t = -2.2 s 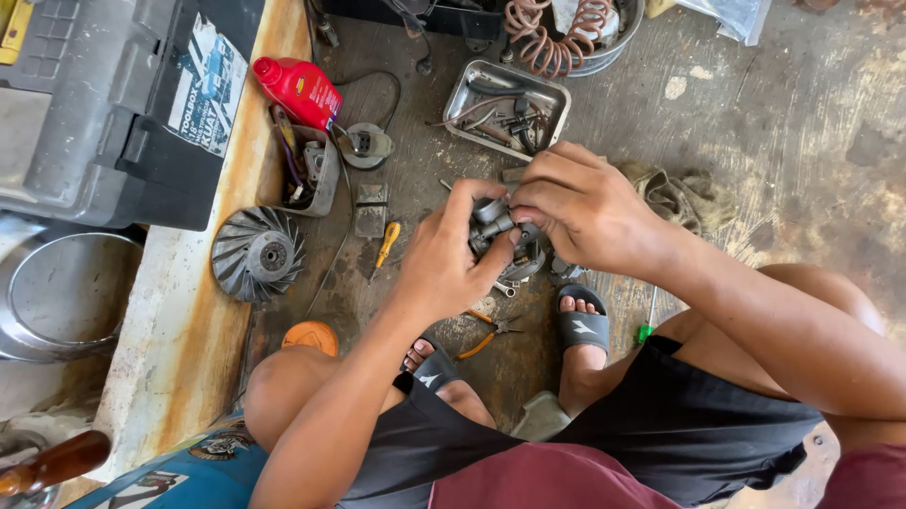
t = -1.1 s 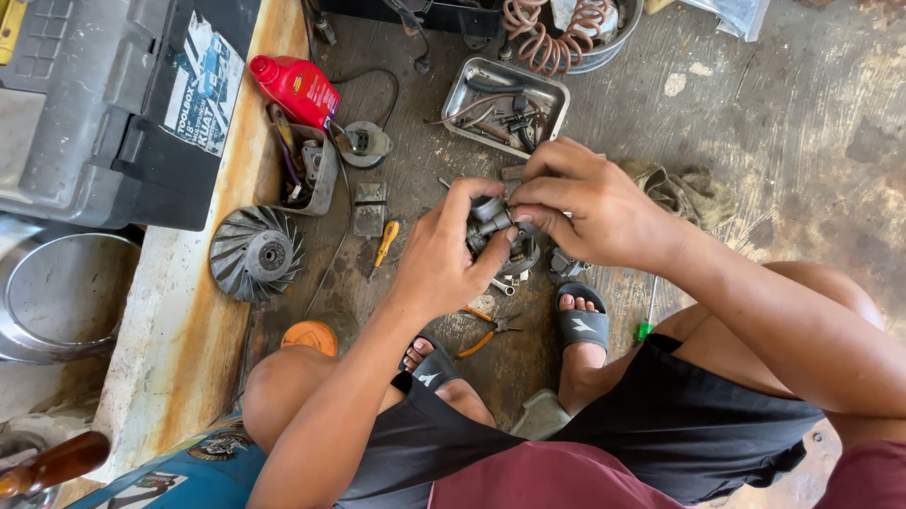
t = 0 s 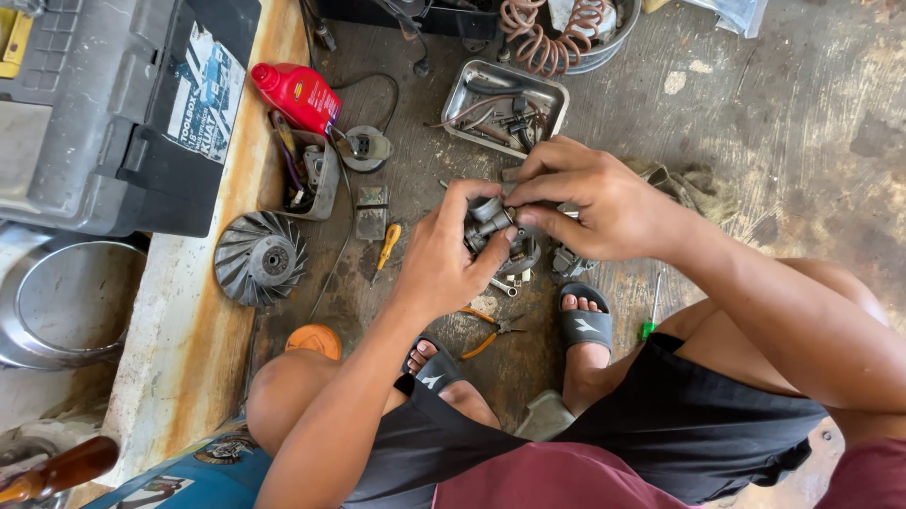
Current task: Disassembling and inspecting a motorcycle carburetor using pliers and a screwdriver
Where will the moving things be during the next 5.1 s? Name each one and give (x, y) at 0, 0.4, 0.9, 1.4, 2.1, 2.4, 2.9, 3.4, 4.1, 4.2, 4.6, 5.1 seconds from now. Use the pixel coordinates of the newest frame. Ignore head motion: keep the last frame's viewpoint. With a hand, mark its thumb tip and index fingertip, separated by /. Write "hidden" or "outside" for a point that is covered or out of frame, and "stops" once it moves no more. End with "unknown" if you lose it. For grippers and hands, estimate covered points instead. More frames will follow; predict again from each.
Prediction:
grey metal carburetor: (493, 223) (492, 222) (495, 217) (501, 215) (499, 218) (499, 214) (498, 216) (494, 218) (489, 215) (489, 216) (485, 218) (493, 199)
left hand: (507, 237)/(494, 193) (506, 237)/(495, 192) (509, 229)/(492, 172) (512, 231)/(496, 174) (509, 229)/(495, 169) (512, 229)/(493, 166) (520, 234)/(494, 170) (521, 239)/(491, 182) (520, 232)/(484, 178) (518, 232)/(484, 177) (515, 236)/(483, 182) (504, 208)/(487, 179)
right hand: (522, 214)/(513, 210) (525, 212)/(524, 210) (530, 212)/(522, 205) (534, 219)/(518, 200) (529, 221)/(513, 207) (530, 216)/(513, 200) (529, 216)/(517, 205) (523, 219)/(512, 209) (514, 212)/(499, 194) (511, 217)/(502, 197) (512, 212)/(506, 205) (538, 193)/(509, 162)

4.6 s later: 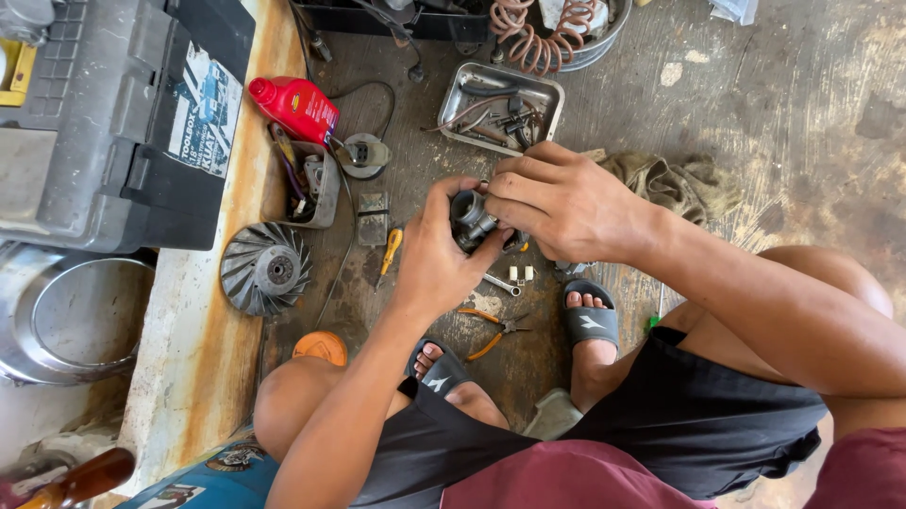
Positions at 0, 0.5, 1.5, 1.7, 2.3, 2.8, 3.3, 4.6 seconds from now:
grey metal carburetor: (474, 219) (481, 200) (481, 184) (486, 185) (491, 195) (464, 193) (408, 169) (415, 172)
small silver combination wrench: (500, 283) (500, 283) (500, 283) (500, 283) (500, 283) (500, 283) (500, 283) (474, 263)
left hand: (507, 235)/(472, 184) (495, 208)/(474, 180) (442, 200)/(455, 172) (460, 205)/(462, 171) (478, 220)/(470, 174) (454, 211)/(429, 160) (382, 167)/(393, 151) (382, 165)/(389, 144)
right hand: (498, 212)/(493, 205) (525, 191)/(493, 163) (525, 181)/(523, 186) (519, 193)/(528, 196) (519, 203)/(540, 221) (543, 168)/(527, 201) (561, 130)/(545, 136) (493, 272)/(492, 266)

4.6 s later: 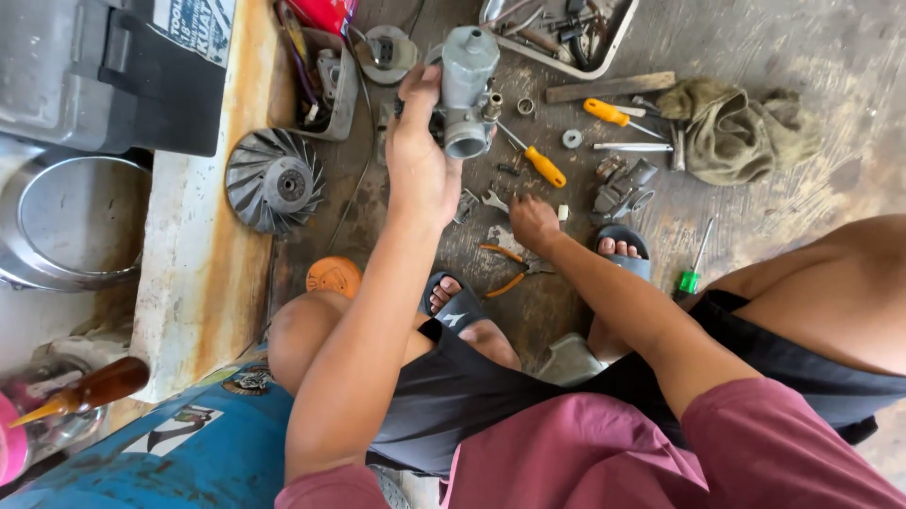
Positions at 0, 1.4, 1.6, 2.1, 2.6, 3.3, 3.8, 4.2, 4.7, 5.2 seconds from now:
grey metal carburetor: (466, 96) (503, 153) (507, 155) (507, 147) (498, 136) (497, 126) (459, 109) (470, 106) (487, 94) (503, 104)
small silver combination wrench: (503, 205) (590, 176) (591, 176) (568, 177) (543, 170) (541, 156) (523, 170) (495, 228) (517, 251) (517, 251)
left hand: (428, 84)/(436, 57) (478, 113)/(512, 66) (480, 114)/(516, 73) (472, 99)/(506, 81) (460, 96)/(476, 76) (459, 88)/(476, 67) (417, 93)/(427, 78) (420, 90)/(458, 83) (421, 86)/(500, 87) (454, 94)/(518, 113)
right hand: (522, 217)/(521, 210) (582, 183)/(581, 184) (581, 186)/(581, 191) (556, 185)/(556, 186) (540, 187)/(547, 190) (539, 182)/(544, 191) (529, 188)/(530, 189) (507, 238)/(502, 227) (538, 134)/(528, 37) (553, 174)/(555, 2)

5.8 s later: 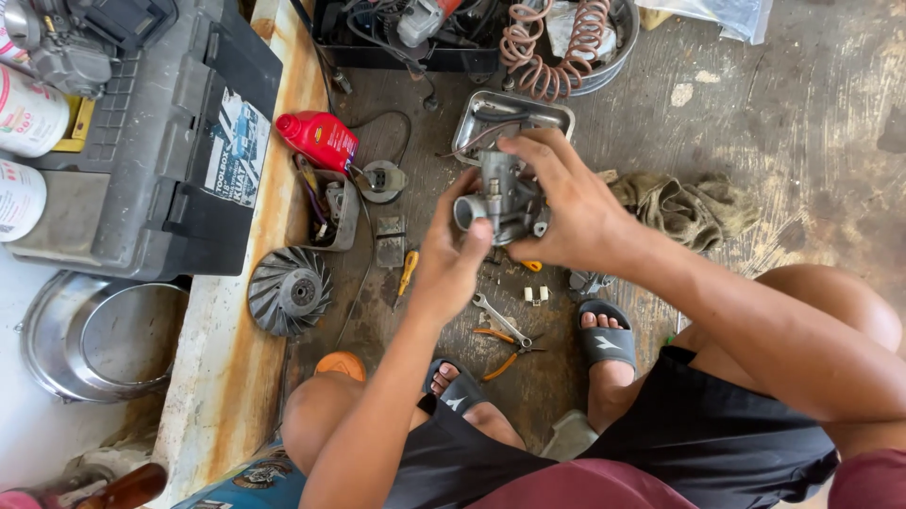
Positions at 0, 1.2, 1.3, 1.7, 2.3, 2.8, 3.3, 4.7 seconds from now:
grey metal carburetor: (500, 198) (492, 223) (494, 224) (494, 227) (494, 223) (508, 213) (507, 226) (436, 213)
left hand: (489, 215)/(473, 173) (449, 197)/(500, 206) (449, 199)/(500, 208) (448, 204)/(492, 212) (443, 204)/(490, 211) (462, 202)/(484, 215) (456, 208)/(480, 226) (397, 200)/(422, 194)
right hand: (520, 236)/(505, 140) (508, 238)/(497, 172) (511, 242)/(499, 174) (509, 235)/(497, 168) (508, 236)/(495, 170) (557, 210)/(500, 159) (548, 204)/(500, 185) (519, 222)/(514, 222)

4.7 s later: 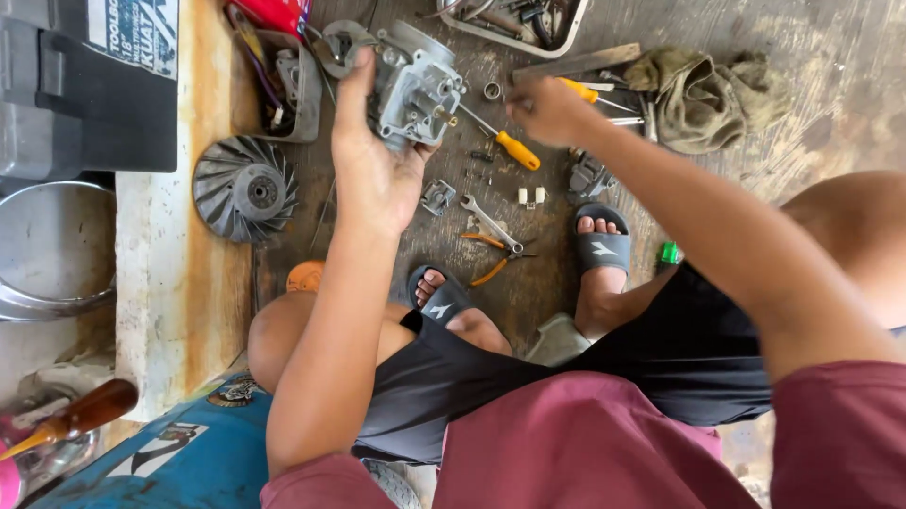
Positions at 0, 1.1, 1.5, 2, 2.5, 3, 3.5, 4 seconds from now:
grey metal carburetor: (415, 89) (411, 87) (421, 93) (404, 82) (418, 91) (432, 85) (430, 86) (442, 86)
orange-handled needle-nose pliers: (498, 256) (493, 251) (492, 247) (482, 223) outside (705, 100) (676, 177) (628, 189)
left hand: (360, 67)/(395, 62) (363, 72)/(387, 67) (375, 77)/(397, 72) (354, 67)/(379, 61) (363, 77)/(402, 61) (390, 90)/(380, 48) (402, 95)/(352, 42) (414, 92)/(364, 45)
right hand: (514, 111)/(509, 112) (495, 234)/(498, 227) (492, 242)/(497, 223) (478, 211)/(486, 207) (612, 43)/outside (636, 140)/(646, 92) (572, 178)/(585, 147) (531, 171)/(543, 131)

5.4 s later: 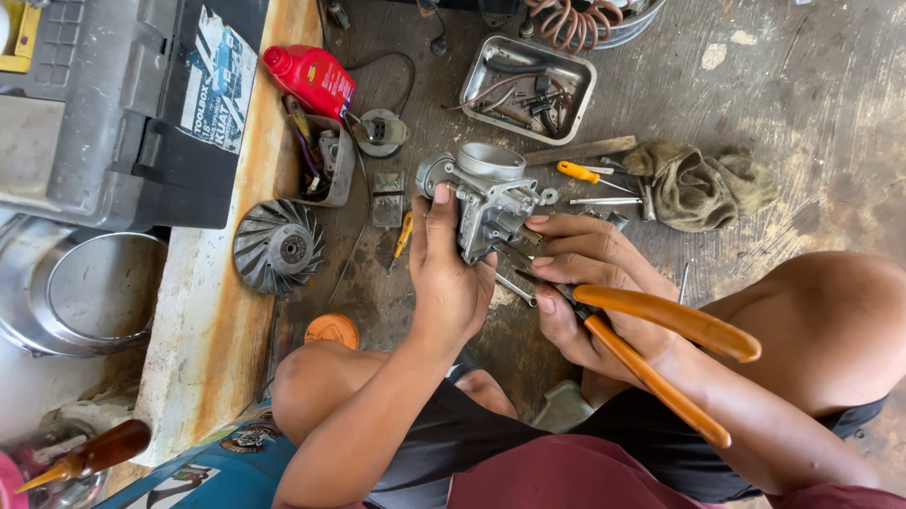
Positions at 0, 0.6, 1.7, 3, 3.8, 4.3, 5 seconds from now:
grey metal carburetor: (480, 198) (481, 200) (472, 204) (484, 212) (479, 216) stops
orange-handled needle-nose pliers: (616, 318) (614, 312) (705, 201) (630, 297) (673, 281) (615, 333) (624, 295)
left hand: (438, 198)/(453, 174) (438, 202)/(456, 180) (432, 193)/(472, 177) (440, 203)/(493, 186) (437, 207)/(489, 180) (444, 199)/(506, 151) (435, 180)/(502, 181)
right hand: (532, 288)/(542, 266) (532, 285)/(537, 262) (684, 192)/(660, 191) (535, 280)/(549, 262) (588, 273)/(591, 265) (525, 306)/(537, 291) (545, 285)/(543, 269)

